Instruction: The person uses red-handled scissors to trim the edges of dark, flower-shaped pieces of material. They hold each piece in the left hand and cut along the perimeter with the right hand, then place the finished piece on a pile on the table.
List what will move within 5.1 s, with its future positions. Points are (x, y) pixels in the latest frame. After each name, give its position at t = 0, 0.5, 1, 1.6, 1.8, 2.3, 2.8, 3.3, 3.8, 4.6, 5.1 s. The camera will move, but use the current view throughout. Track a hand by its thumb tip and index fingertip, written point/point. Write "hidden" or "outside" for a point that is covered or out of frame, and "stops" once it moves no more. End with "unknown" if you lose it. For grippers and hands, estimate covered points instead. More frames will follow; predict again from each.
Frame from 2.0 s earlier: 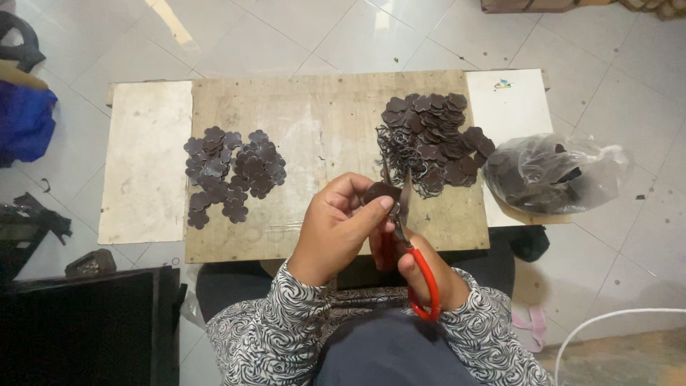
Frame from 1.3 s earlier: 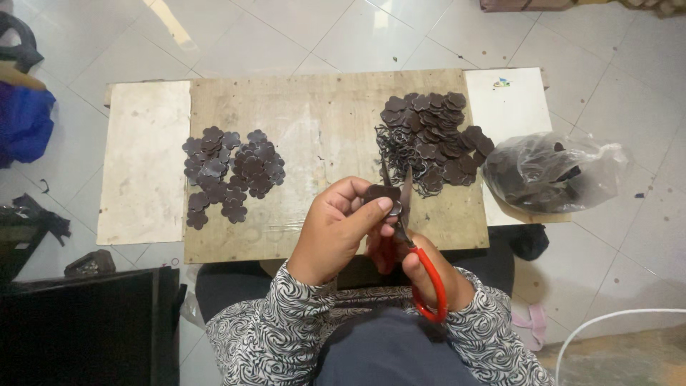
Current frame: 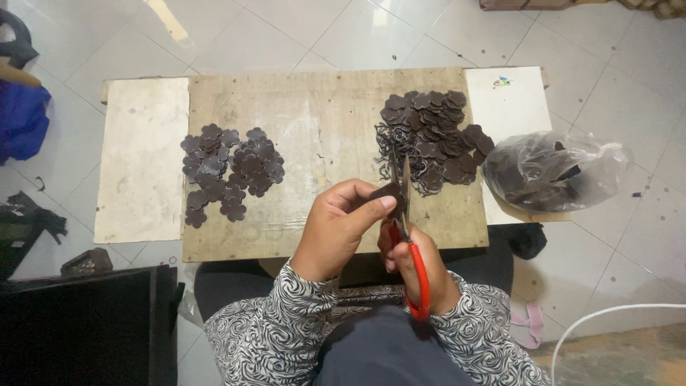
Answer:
red-handled scissors: (405, 235) (403, 234) (400, 232) (398, 229) (396, 230) stops
dark brown flower-shaped piece: (388, 199) (383, 200) (376, 198) (369, 194) (364, 192) (358, 190) (354, 182) (360, 186) (361, 185) (363, 179) (359, 180)
left hand: (388, 202)/(389, 204) (378, 199)/(381, 201) (371, 193)/(376, 196) (367, 188)/(369, 193) (362, 188)/(365, 192) (356, 186)/(359, 190) (357, 182)/(360, 182) (367, 186)/(367, 193) (368, 188)/(369, 195) (367, 185)/(367, 181) (363, 185)/(361, 168)
right hand: (401, 245)/(386, 248) (402, 247)/(383, 247) (399, 247)/(388, 253) (396, 242)/(387, 252) (394, 244)/(389, 255) (390, 244)/(387, 258) (386, 241)/(382, 256) (389, 246)/(380, 255) (390, 246)/(380, 252) (391, 234)/(386, 251) (391, 244)/(378, 249)

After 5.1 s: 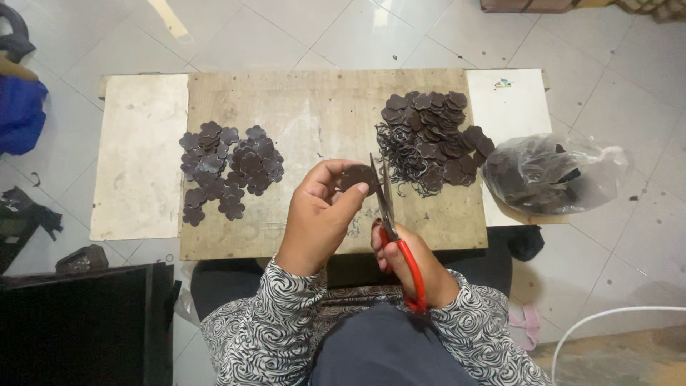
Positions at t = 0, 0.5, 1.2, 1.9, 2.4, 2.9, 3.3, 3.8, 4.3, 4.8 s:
red-handled scissors: (391, 231) (390, 234) (390, 232) (388, 236) (388, 234) (389, 235) (390, 237) (395, 240) (401, 240) (401, 236)
dark brown flower-shaped piece: (359, 180) (364, 188) (365, 186) (369, 191) (369, 188) (370, 189) (376, 198) (375, 204) (381, 207) (382, 205)
left hand: (363, 186)/(361, 169) (369, 198)/(360, 167) (367, 196)/(354, 164) (366, 199)/(349, 167) (367, 197)/(348, 169) (367, 198)/(350, 170) (375, 205)/(368, 196) (375, 205)/(378, 204) (382, 209)/(383, 215) (384, 207)/(380, 212)
right hand: (390, 246)/(377, 250) (389, 250)/(374, 250) (391, 252)/(383, 259) (388, 259)/(376, 256) (387, 256)/(381, 258) (389, 259)/(380, 258) (396, 262)/(376, 256) (404, 266)/(380, 262) (414, 264)/(374, 254) (402, 254)/(385, 256)

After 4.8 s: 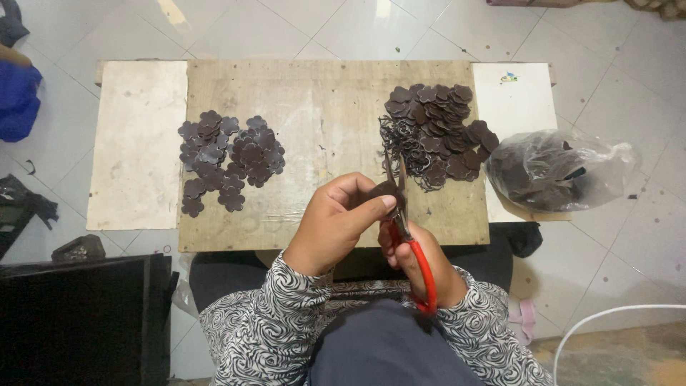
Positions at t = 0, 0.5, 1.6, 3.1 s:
dark brown flower-shaped piece: (386, 198) (379, 194) (368, 198) (360, 188)
left hand: (388, 200)/(384, 206) (384, 194)/(386, 194) (368, 194)/(371, 197) (363, 183)/(367, 186)
right hand: (405, 249)/(387, 250) (402, 241)/(386, 244) (395, 248)/(385, 251) (389, 241)/(385, 254)

